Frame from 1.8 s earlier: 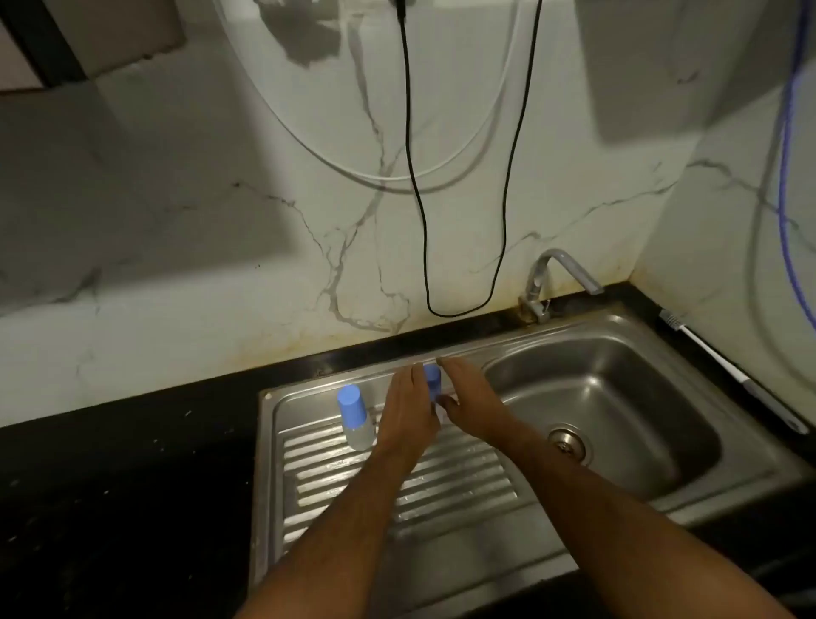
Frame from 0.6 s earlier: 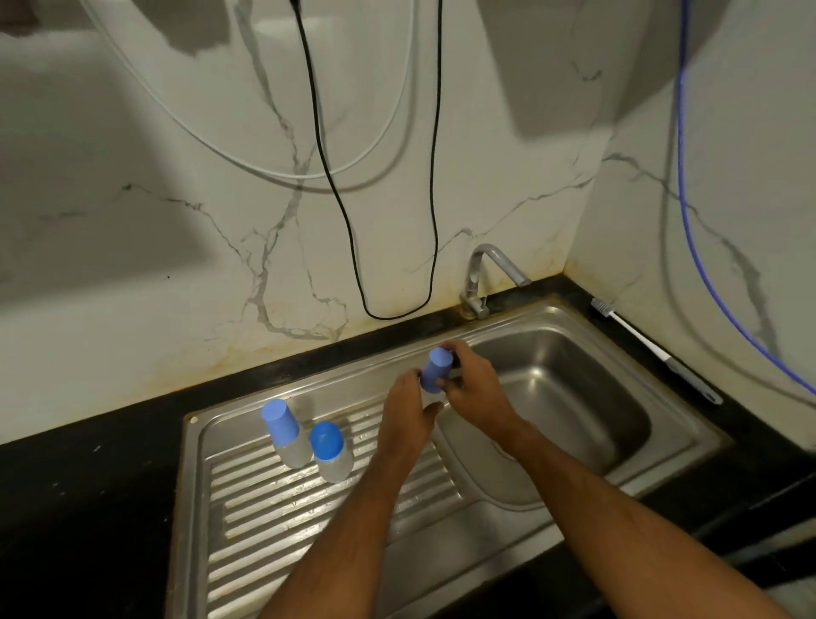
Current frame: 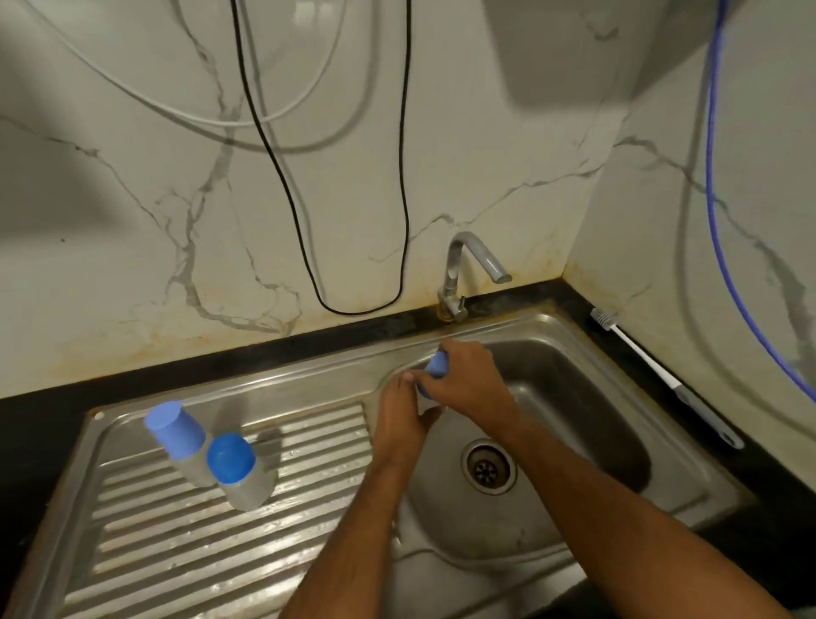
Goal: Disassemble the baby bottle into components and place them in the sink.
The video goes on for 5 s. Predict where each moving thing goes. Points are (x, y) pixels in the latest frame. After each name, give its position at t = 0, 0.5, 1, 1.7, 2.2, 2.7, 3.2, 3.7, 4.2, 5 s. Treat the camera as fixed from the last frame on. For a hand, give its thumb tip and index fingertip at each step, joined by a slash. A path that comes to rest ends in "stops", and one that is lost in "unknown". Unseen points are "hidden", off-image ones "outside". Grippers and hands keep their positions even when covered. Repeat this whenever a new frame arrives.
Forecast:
small clear baby bottle: (425, 401) (498, 426) (493, 430) (508, 441) (520, 435) (540, 457) (525, 445) (518, 438) (497, 428) (476, 449)
small periwinkle bottle cap: (437, 365) (500, 383) (515, 385) (515, 404) (531, 417) stops
periwinkle screw ring: (433, 396) (471, 396) (439, 382) (457, 390) (474, 379) (491, 389) (480, 391) (475, 386) (510, 356) (497, 377)
clear bottle nipple: hidden hidden (436, 367) (456, 376) (485, 369) (500, 378) (491, 376) (482, 374) (492, 380) (508, 391)
left hand: (440, 403)/(428, 379) (484, 415)/(471, 395) (459, 404)/(437, 380) (477, 412)/(453, 390) (481, 403)/(457, 375) (495, 418)/(485, 403) (480, 405)/(468, 381) (478, 408)/(463, 380) (464, 409)/(441, 386) (450, 443)/(425, 413)
right hand: (415, 377)/(434, 371) (487, 393)/(478, 379) (501, 379)/(499, 365) (521, 410)/(517, 398) (456, 378)/(477, 388) (481, 400)/(496, 396) (468, 385)/(486, 371) (474, 399)/(459, 373) (500, 368)/(504, 348) (494, 379)/(501, 360)

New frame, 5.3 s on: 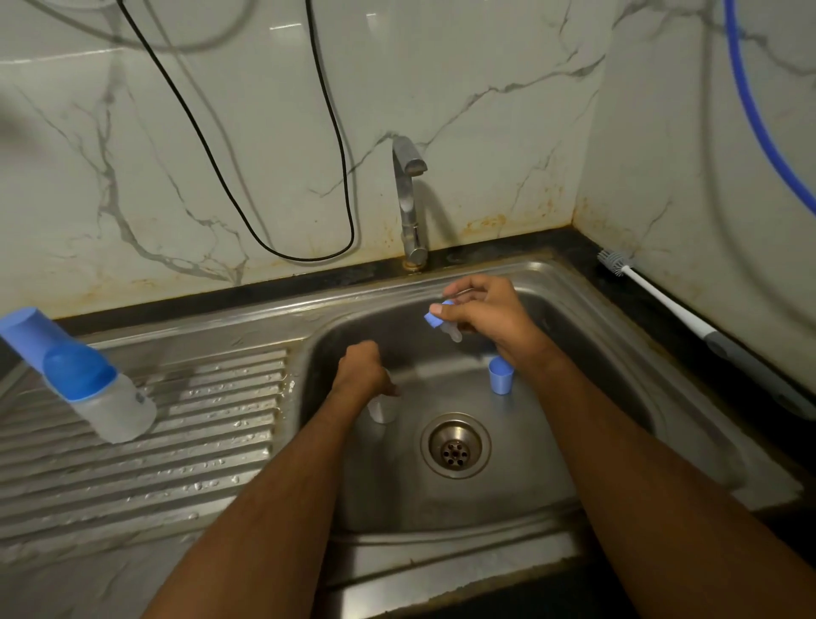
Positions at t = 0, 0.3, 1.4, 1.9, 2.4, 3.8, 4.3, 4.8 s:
periwinkle screw ring: (437, 315) (427, 324) (435, 327) (448, 323) (461, 343) (472, 384) stops
clear bottle nipple: (453, 332) (442, 333) (415, 323) (413, 338) hidden hidden hidden (442, 403)
left hand: (401, 392)/(381, 362) (419, 326)/(422, 317) (417, 329)/(415, 325) (420, 343)/(410, 328) (436, 356)/(428, 338) (418, 351)/(417, 341) (257, 376)/(246, 362) (102, 454)/(89, 462)
right hand: (434, 309)/(447, 297) (431, 307)/(430, 310) (435, 335)/(429, 311) (443, 320)/(442, 313) (459, 351)/(464, 325) (455, 364)/(455, 341) (301, 385)/(303, 345) (142, 439)/(166, 369)

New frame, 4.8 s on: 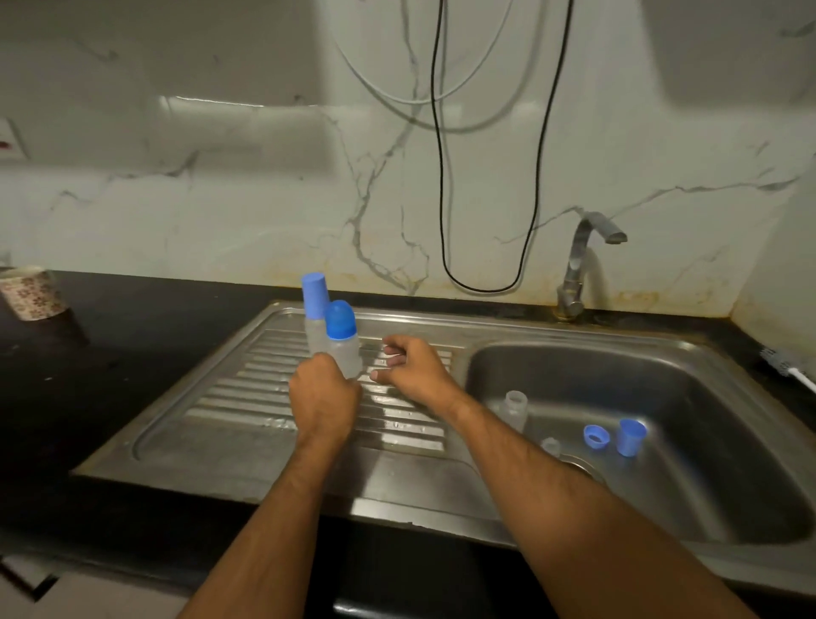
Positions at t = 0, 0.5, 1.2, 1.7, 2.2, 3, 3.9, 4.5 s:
clear baby bottle with printed markings: (345, 356) (346, 354) (475, 356) (560, 391) (568, 399) (581, 408) (551, 388) (550, 389)
blue domed bottle cap: (339, 318) (342, 317) (478, 316) (597, 355) (607, 361) (626, 373) (679, 396) (674, 471)
bright blue screw ring: (342, 333) (344, 334) (475, 335) (569, 374) (581, 385) (594, 398) (561, 369) (555, 369)
left hand: (348, 379)/(339, 381) (351, 366)/(340, 361) (492, 368)/(476, 350) (579, 414)/(556, 368) (592, 423)/(576, 385) (598, 432)/(588, 391) (571, 409)/(555, 378) (569, 403)/(552, 372)
right hand: (371, 378)/(388, 337) (343, 366)/(353, 336) (472, 369)/(484, 338) (572, 351)/(588, 345) (571, 364)/(594, 368) (583, 370)/(615, 384) (654, 406)/(662, 389) (668, 482)/(669, 453)

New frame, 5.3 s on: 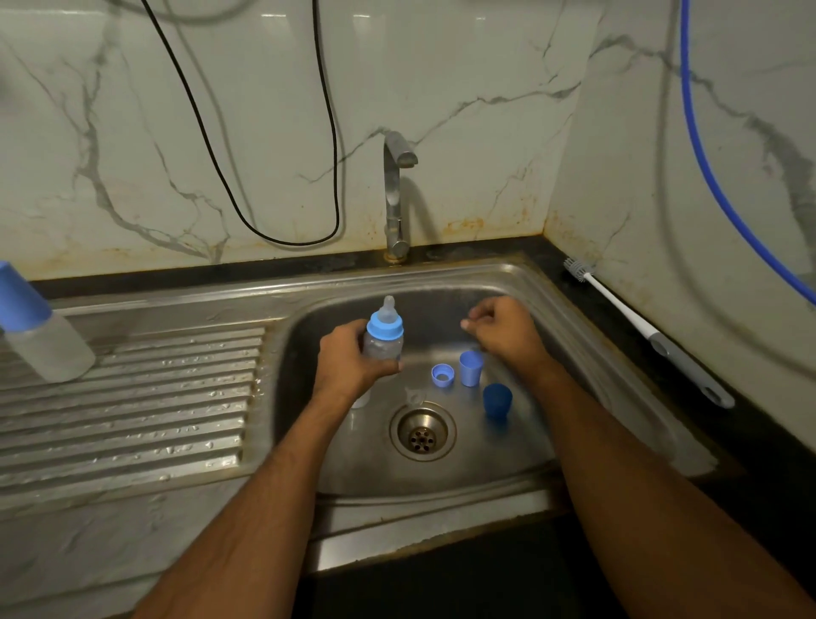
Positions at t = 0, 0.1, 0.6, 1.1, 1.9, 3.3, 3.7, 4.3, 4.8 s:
clear baby bottle with printed markings: (383, 350) (387, 352) (397, 356) (393, 366) (390, 359) (355, 440) (352, 442) (350, 427) (350, 427)
bright blue screw ring: (385, 327) (395, 331) (416, 346) (408, 350) (403, 338) (419, 325) (418, 327) (413, 329) (404, 328)
clear bottle nipple: (388, 309) (402, 313) (411, 325) (421, 337) (413, 327) (439, 320) (438, 320) (423, 316) (403, 312)
left hand: (401, 363)/(382, 330) (408, 368)/(390, 331) (411, 379)/(400, 342) (404, 393)/(400, 359) (403, 383)/(396, 348) (359, 442)/(349, 399) (364, 442)/(349, 397) (380, 334)/(383, 340) (394, 317)/(397, 311)
right hand: (464, 324)/(472, 323) (445, 289)/(447, 305) (395, 328)/(421, 353) (407, 369)/(385, 332) (397, 361)/(383, 314) (412, 339)/(414, 311) (412, 341)/(413, 312) (401, 343)/(416, 318) (420, 319)/(407, 307)

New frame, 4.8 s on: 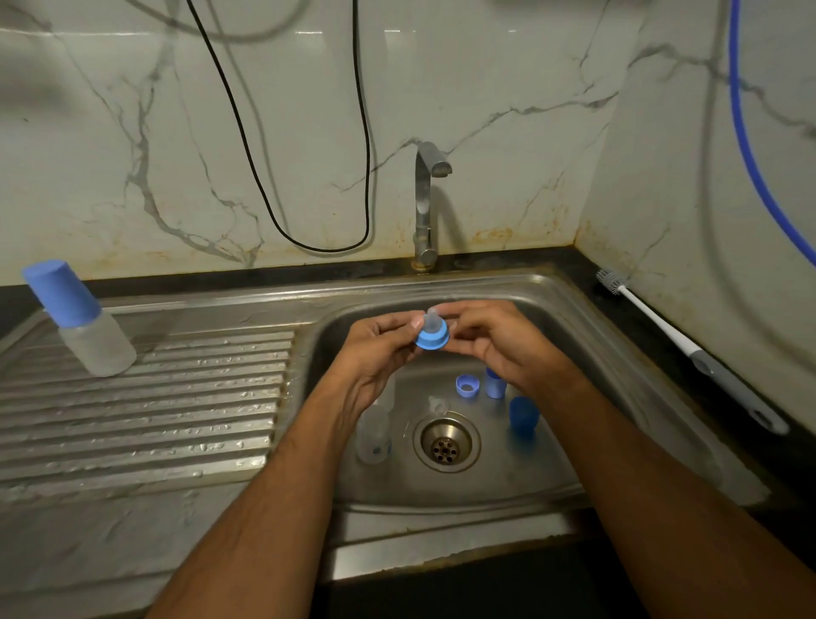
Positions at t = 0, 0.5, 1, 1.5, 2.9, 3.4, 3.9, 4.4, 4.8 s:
bright blue screw ring: (432, 337) (429, 342) (429, 345) (448, 334) (497, 381) (500, 428) (512, 463) stops
clear bottle nipple: (432, 320) (429, 329) (426, 338) (424, 346) (462, 384) (472, 403) (482, 421) stops
left hand: (423, 325)/(425, 320) (426, 344)/(423, 327) (426, 350)/(427, 333) (416, 351)/(428, 335) (463, 386)/(464, 374) (469, 412)/(473, 401) (471, 419)/(479, 409) (477, 416)/(480, 403) (476, 394)/(473, 386)
right hand: (449, 328)/(436, 316) (428, 340)/(429, 321) (418, 345)/(428, 329) (455, 339)/(446, 326) (504, 405)/(510, 389) (514, 449)/(505, 413) (515, 419)/(503, 402) (516, 398)/(511, 388) (516, 377)/(516, 386)

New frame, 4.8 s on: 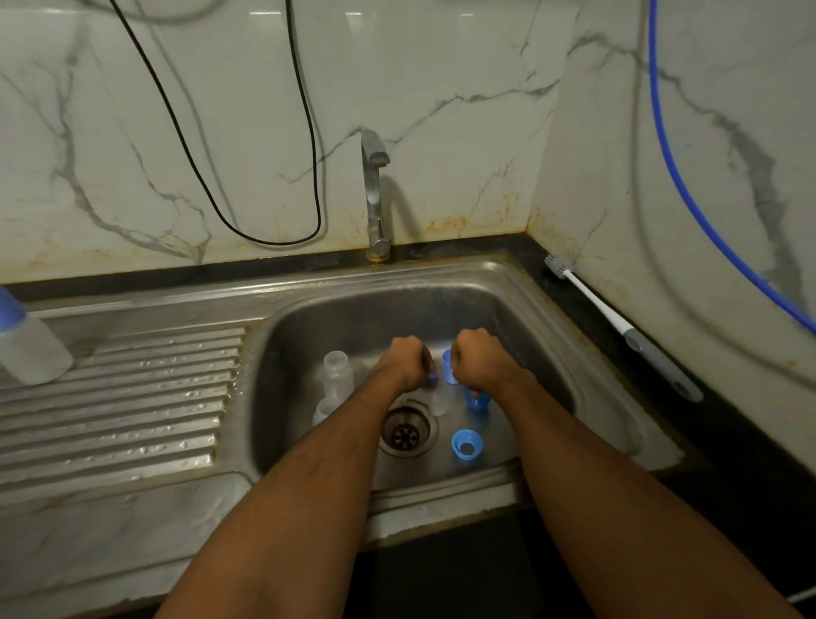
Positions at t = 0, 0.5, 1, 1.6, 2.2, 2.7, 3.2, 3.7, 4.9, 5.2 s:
frosted baby bottle with periwinkle collar: (32, 351) (32, 351) (32, 351) (51, 344) (231, 321) (353, 327) (375, 356) (380, 365) (378, 370) (367, 353)
tall periwinkle bottle cap: (8, 308) (8, 308) (8, 308) (6, 294) (211, 269) (343, 276) (385, 311) (394, 321) (413, 321) (482, 346)
left hand: (431, 381)/(428, 374) (262, 324)/(258, 317) (22, 377)/outside (53, 352)/(27, 344) (237, 332)/(213, 311) (371, 341)/(346, 310) (391, 373)/(370, 332) (397, 379)/(386, 340) (385, 391)/(381, 352) (383, 371)/(368, 337)
right hand: (466, 363)/(465, 371) (357, 341)/(352, 335) (79, 336)/(101, 295) (40, 360)/(52, 322) (225, 328)/(238, 294) (358, 333)/(363, 302) (352, 308)/(382, 311) (373, 328)/(392, 319) (416, 335)/(398, 311) (490, 344)/(487, 337)

